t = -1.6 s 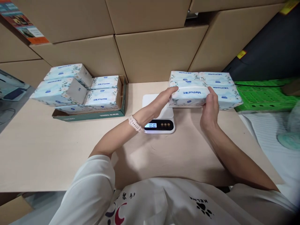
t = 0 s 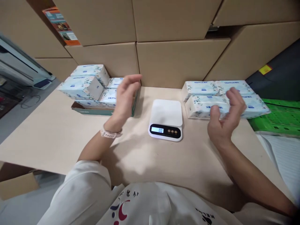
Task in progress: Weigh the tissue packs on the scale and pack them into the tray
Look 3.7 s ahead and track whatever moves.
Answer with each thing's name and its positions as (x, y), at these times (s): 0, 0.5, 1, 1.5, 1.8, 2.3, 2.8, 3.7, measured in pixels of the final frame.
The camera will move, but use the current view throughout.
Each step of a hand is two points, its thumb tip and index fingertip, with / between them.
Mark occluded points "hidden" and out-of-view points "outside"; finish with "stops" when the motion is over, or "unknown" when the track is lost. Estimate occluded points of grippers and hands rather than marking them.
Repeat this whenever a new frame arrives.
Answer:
white and blue floral tissue pack: (110, 97) (113, 101) (116, 97) (161, 92) (169, 102) (169, 105) stops
left hand: (139, 85)/(140, 79) (106, 103)/(103, 98) (106, 94)/(105, 89) (148, 105)/(147, 89) (157, 109)/(156, 97) (149, 102)/(149, 96) (140, 98)/(143, 96) (141, 99)/(145, 96)
right hand: (212, 108)/(221, 91) (122, 92)/(123, 92) (120, 90)/(122, 86) (182, 98)/(180, 85) (188, 104)/(183, 97) (197, 117)/(193, 108) (195, 123)/(193, 111) (193, 122)/(191, 111)

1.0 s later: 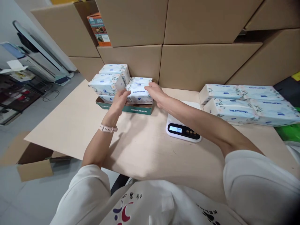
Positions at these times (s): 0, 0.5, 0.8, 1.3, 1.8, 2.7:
white and blue floral tissue pack: (139, 93) (191, 88) (193, 100) (191, 104) stops
left hand: (131, 89)/(129, 85) (177, 101)/(173, 86) (183, 106)/(178, 95) (174, 99)/(171, 93) (165, 95)/(166, 93) (166, 96)/(167, 93)
right hand: (142, 86)/(143, 84) (215, 95)/(210, 83) (215, 103)/(208, 97) (222, 117)/(217, 108) (220, 123)/(216, 112) (217, 123)/(214, 112)

